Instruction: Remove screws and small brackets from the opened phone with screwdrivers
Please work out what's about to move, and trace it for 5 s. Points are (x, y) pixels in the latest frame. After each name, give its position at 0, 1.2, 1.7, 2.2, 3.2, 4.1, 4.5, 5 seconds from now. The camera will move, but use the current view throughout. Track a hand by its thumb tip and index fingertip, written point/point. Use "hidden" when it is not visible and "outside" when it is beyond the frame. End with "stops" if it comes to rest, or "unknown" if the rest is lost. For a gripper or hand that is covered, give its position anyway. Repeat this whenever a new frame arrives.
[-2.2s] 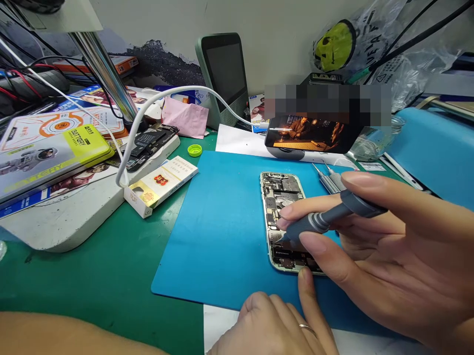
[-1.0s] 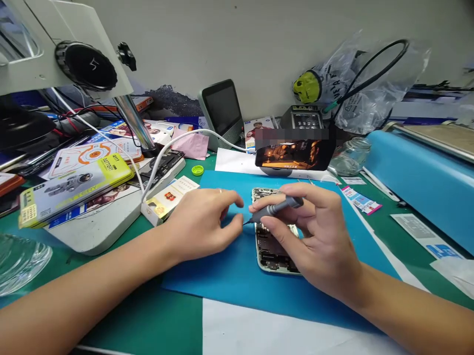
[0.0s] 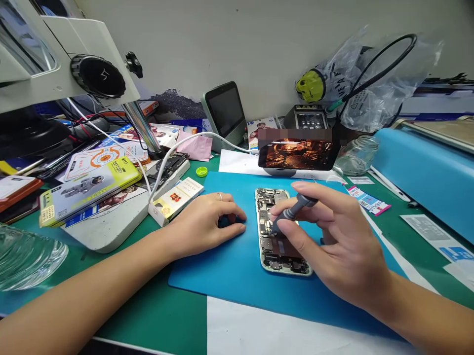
gray precision screwdriver: (292, 212) (287, 217) (285, 217) (287, 216) (286, 219) (284, 222) (286, 221) (298, 226)
left hand: (242, 225)/(246, 224) (261, 251)/(269, 251) (262, 253)/(268, 255) (265, 255)/(269, 256) (262, 259)/(265, 251) (257, 245)/(254, 255) (257, 248)/(263, 251) (268, 260)/(270, 261)
right hand: (283, 222)/(291, 187) (279, 223)/(281, 191) (276, 221)/(278, 189) (278, 221)/(281, 189) (276, 225)/(283, 197) (275, 233)/(280, 203) (278, 231)/(286, 198) (282, 237)/(295, 204)

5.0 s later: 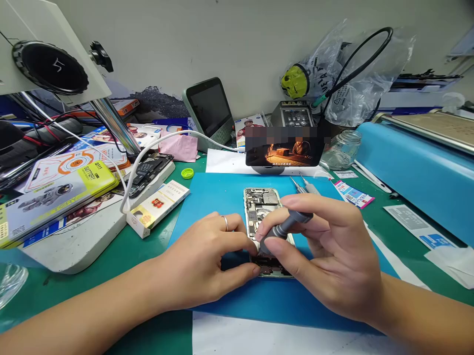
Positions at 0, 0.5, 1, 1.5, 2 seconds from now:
gray precision screwdriver: (284, 228) (298, 216) (283, 211) stops
left hand: (257, 264)/(259, 264) (235, 228)/(237, 232) (223, 216)/(230, 219) (227, 217)/(234, 220) (227, 216)/(235, 220)
right hand: (269, 240)/(280, 205) (279, 223)/(306, 187) (269, 211)/(279, 181) (266, 210)/(272, 184) (268, 214)/(276, 186)

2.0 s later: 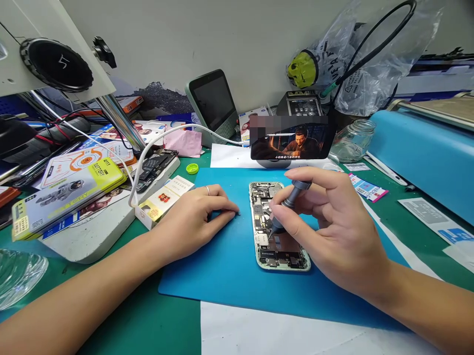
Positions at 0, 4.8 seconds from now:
gray precision screwdriver: (289, 203) (302, 265)
small silver metal bracket: (261, 239) (236, 203)
left hand: (233, 210)/(241, 214) (235, 202)/(235, 203)
right hand: (275, 207)/(284, 178) (289, 278)/(263, 265)

